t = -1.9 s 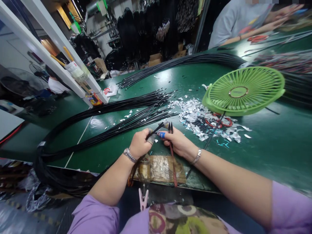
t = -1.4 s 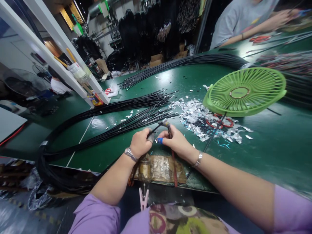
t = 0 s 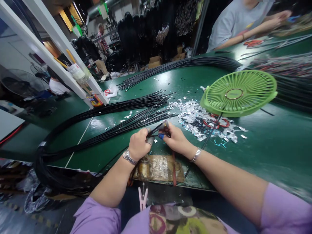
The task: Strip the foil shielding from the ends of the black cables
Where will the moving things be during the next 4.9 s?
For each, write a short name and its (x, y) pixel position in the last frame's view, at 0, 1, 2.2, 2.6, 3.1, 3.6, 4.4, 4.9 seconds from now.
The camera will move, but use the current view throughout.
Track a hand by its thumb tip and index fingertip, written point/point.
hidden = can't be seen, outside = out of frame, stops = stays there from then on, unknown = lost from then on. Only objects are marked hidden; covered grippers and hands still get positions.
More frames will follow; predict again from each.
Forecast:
small bunch of black cables: (154, 131) (155, 135) (124, 143) (108, 219) (126, 211) (129, 206) (133, 213) (132, 214)
small black snips with red strap: (167, 130) (170, 130) (167, 128) (168, 139) (159, 206) (155, 206) (159, 204) (169, 169)
left hand: (150, 139)/(150, 133) (150, 137)/(153, 135) (136, 153)/(136, 151) (123, 232)/(126, 225) (138, 229)/(140, 221) (142, 223)/(142, 216) outside/(145, 228) (140, 224)/(142, 224)
right hand: (159, 136)/(160, 131) (161, 135)/(162, 131) (159, 132)/(159, 132) (157, 144)/(167, 148) (148, 196)/(156, 210) (141, 192)/(149, 198) (147, 188)/(150, 203) (163, 169)/(162, 172)

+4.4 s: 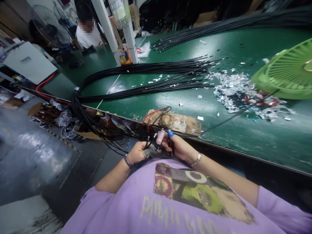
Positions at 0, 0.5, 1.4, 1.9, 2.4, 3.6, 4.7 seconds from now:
small bunch of black cables: (148, 142) (147, 144) (118, 103) (179, 79) (189, 86) (184, 92) (183, 90)
small black snips with red strap: (171, 142) (190, 121) (208, 98) (219, 85) (208, 86) (198, 95) (198, 93)
left hand: (159, 153)/(154, 153) (154, 148)/(151, 153) (124, 105)/(127, 106) (185, 82)/(183, 91) (200, 88)/(188, 97) (178, 95)/(179, 94) (184, 91)/(181, 95)
right hand: (165, 130)/(162, 142) (185, 119)/(181, 124) (196, 96)/(189, 93) (206, 82)/(204, 88) (201, 84)/(196, 93) (191, 91)/(192, 100) (191, 91)/(192, 101)

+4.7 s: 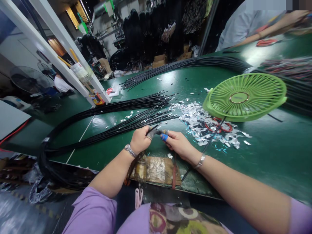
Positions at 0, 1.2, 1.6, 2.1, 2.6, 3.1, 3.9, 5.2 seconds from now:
small black snips with red strap: (165, 135) (170, 130) (171, 130) (169, 131) (169, 132) (172, 129) (172, 131) (171, 132)
left hand: (154, 131)/(153, 134) (159, 137)/(157, 141) (160, 136)/(156, 139) (160, 137)/(157, 139) (161, 137)/(158, 140) (160, 136)/(154, 139) (157, 129)/(153, 135) (156, 136)/(154, 138)
right hand: (158, 135)/(163, 142) (161, 133)/(165, 136) (161, 133)/(165, 135) (160, 134)/(164, 137) (161, 134)/(167, 139) (163, 130)/(166, 135) (161, 132)/(166, 137) (158, 135)/(160, 137)

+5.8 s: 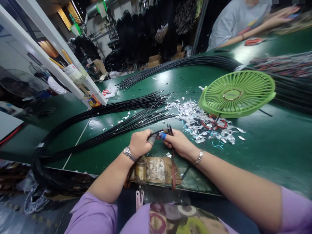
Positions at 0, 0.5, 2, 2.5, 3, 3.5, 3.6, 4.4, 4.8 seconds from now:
small bunch of black cables: (154, 134) (154, 134) (155, 137) (154, 142) (153, 139) (152, 131) (151, 131) (152, 136) (153, 137)
small black snips with red strap: (170, 131) (171, 130) (168, 133) (167, 136) (165, 136) (172, 132) (173, 131) (173, 129) (171, 131)
left hand: (152, 138)/(153, 137) (152, 139)/(153, 137) (153, 140)/(152, 141) (155, 145)/(153, 148) (160, 144)/(154, 146) (160, 135)/(152, 139) (159, 135)/(153, 139) (156, 139)/(152, 141) (157, 141)/(152, 144)
right hand: (157, 136)/(160, 138) (160, 138)/(161, 136) (163, 137)/(167, 139) (162, 143)/(167, 147) (157, 145)/(163, 146) (158, 135)/(158, 133) (158, 134)/(159, 135) (161, 137)/(166, 137) (158, 139)/(166, 137)

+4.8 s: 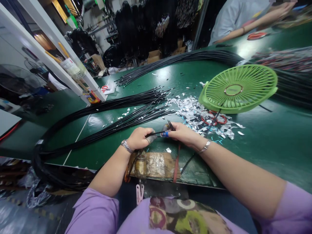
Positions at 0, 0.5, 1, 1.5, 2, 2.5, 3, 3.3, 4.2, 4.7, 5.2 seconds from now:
small bunch of black cables: (153, 133) (153, 133) (154, 135) (154, 138) (150, 126) (153, 131) (152, 134) (153, 133) (154, 138) (153, 135) (148, 125)
left hand: (157, 137)/(152, 140) (156, 137)/(152, 140) (156, 139)/(152, 142) (159, 142)/(152, 144) (157, 130)/(152, 135) (159, 137)/(155, 141) (158, 138)/(153, 140) (156, 137)/(152, 139) (157, 141)/(153, 142) (160, 141)/(154, 142) (155, 129)/(153, 135)
right hand: (158, 135)/(166, 133) (161, 130)/(165, 129) (160, 137)/(165, 134) (161, 139)/(165, 136) (158, 134)/(154, 128) (159, 137)/(162, 138) (162, 133)/(165, 134) (161, 137)/(166, 133) (161, 136)/(166, 133) (159, 139)/(164, 135) (159, 129)/(158, 127)

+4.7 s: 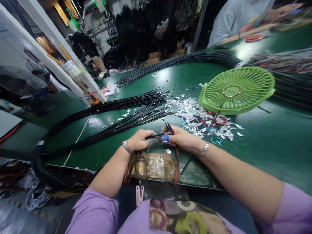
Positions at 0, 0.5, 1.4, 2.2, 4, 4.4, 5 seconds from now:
small bunch of black cables: (153, 136) (148, 126) (151, 127) (152, 130) (147, 126) (152, 129) (152, 128)
small black snips with red strap: (169, 129) (170, 126) (174, 129) (177, 123) (180, 124) (167, 131) (169, 131)
left hand: (160, 142)/(154, 144) (155, 130)/(153, 136) (157, 132)/(153, 137) (160, 137)/(153, 140) (156, 129)/(152, 134) (158, 134)/(154, 138) (157, 133)/(153, 138)
right hand: (159, 140)/(164, 136) (159, 130)/(158, 128) (160, 131)/(159, 125) (162, 129)/(163, 125) (162, 128)/(162, 123) (158, 136)/(164, 140) (159, 133)/(162, 136)

